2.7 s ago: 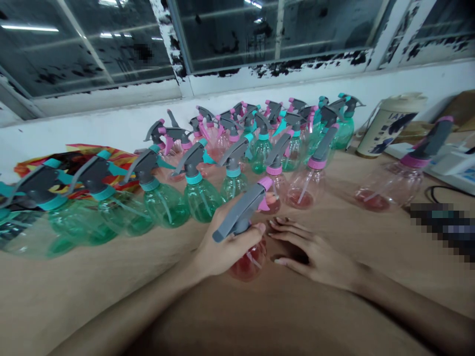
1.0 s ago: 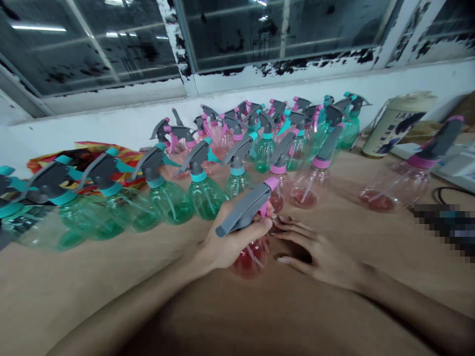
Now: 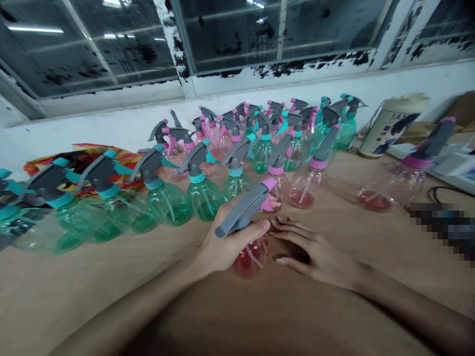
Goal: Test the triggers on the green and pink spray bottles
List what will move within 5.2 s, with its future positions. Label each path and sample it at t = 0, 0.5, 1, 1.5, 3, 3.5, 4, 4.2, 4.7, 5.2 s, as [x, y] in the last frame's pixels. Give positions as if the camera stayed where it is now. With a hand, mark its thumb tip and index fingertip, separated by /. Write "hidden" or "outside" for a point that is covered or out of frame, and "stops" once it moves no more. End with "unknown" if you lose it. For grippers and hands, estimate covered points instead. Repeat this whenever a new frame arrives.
pink spray bottle: [250, 245] [250, 247] [251, 246] [247, 250] [370, 219] [352, 183] [342, 178] [342, 177] [346, 178] [346, 178]
pink spray bottle: [395, 183] [395, 183] [395, 183] [395, 183] [395, 183] [395, 183] [395, 183] [395, 183] [395, 183] [386, 177]
left hand: [268, 220]/[264, 223] [268, 220]/[266, 219] [268, 221]/[266, 212] [268, 226]/[265, 218] [341, 231]/[320, 192] [325, 212]/[310, 186] [324, 220]/[313, 195] [325, 222]/[314, 196] [307, 227]/[304, 212] [324, 245]/[323, 228]
right hand: [282, 263]/[270, 235] [282, 263]/[270, 236] [282, 263]/[270, 233] [282, 263]/[271, 234] [359, 234]/[369, 195] [345, 188]/[365, 172] [338, 182]/[354, 166] [338, 181]/[353, 164] [371, 188]/[381, 168] [400, 168]/[407, 154]

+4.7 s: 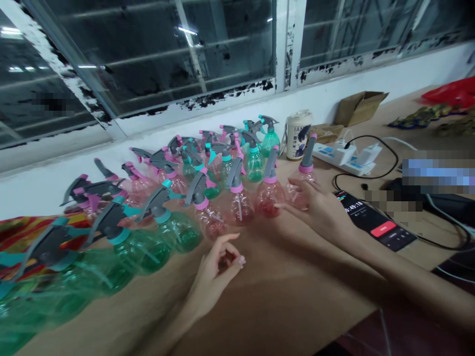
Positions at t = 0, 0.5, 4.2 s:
pink spray bottle: [303, 180] [301, 184] [177, 306]
left hand: [241, 257]/[240, 240] [257, 269]/[256, 252] [170, 281]/[168, 282]
right hand: [282, 204]/[288, 183] [301, 180]/[306, 165] [228, 289]/[217, 268]

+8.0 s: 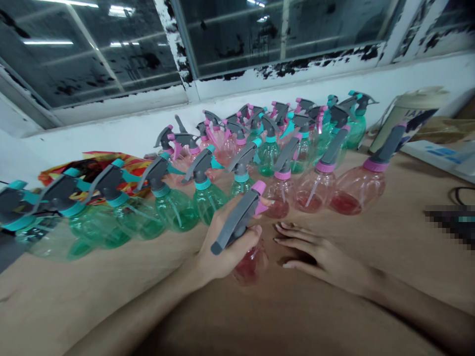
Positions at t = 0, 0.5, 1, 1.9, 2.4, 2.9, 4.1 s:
pink spray bottle: [249, 253] [248, 253] [248, 252] [248, 253] [249, 253] [257, 257] [434, 202]
right hand: [289, 267]/[275, 241] [289, 267]/[275, 242] [289, 267]/[275, 242] [289, 267]/[276, 242] [288, 269]/[274, 241] [281, 285]/[275, 230] [423, 207]/[424, 188]

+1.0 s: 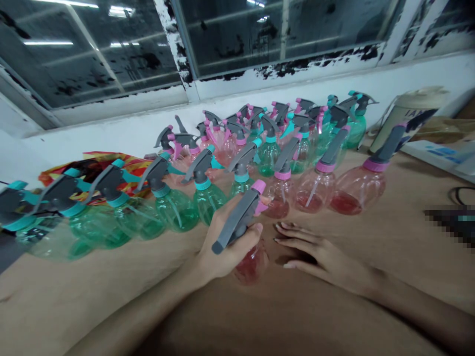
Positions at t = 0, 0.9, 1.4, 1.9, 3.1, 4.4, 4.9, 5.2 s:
pink spray bottle: [249, 252] [248, 253] [248, 253] [256, 255] [424, 201] hidden hidden hidden
green spray bottle: [41, 235] [41, 235] [41, 235] [41, 235] [41, 235] [41, 235] [41, 257] outside
left hand: [259, 227]/[262, 219] [258, 224]/[260, 223] [263, 225]/[258, 222] [280, 228]/[275, 203] [291, 292]/[297, 259] outside [53, 247]/[43, 239] outside
right hand: [290, 267]/[275, 242] [289, 267]/[276, 242] [288, 269]/[274, 241] [282, 285]/[275, 230] [423, 207]/[425, 188] unknown

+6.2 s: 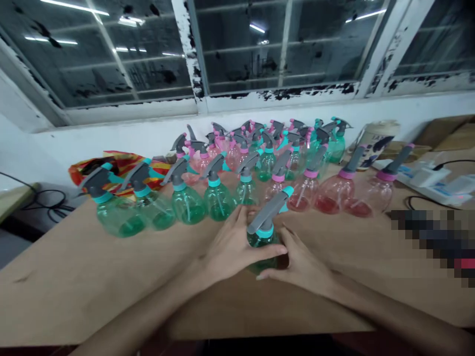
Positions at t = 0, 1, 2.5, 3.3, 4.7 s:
green spray bottle: [263, 245] hidden [249, 232] stops
right hand: [260, 275]/[263, 230] [275, 251]/[265, 229] stops

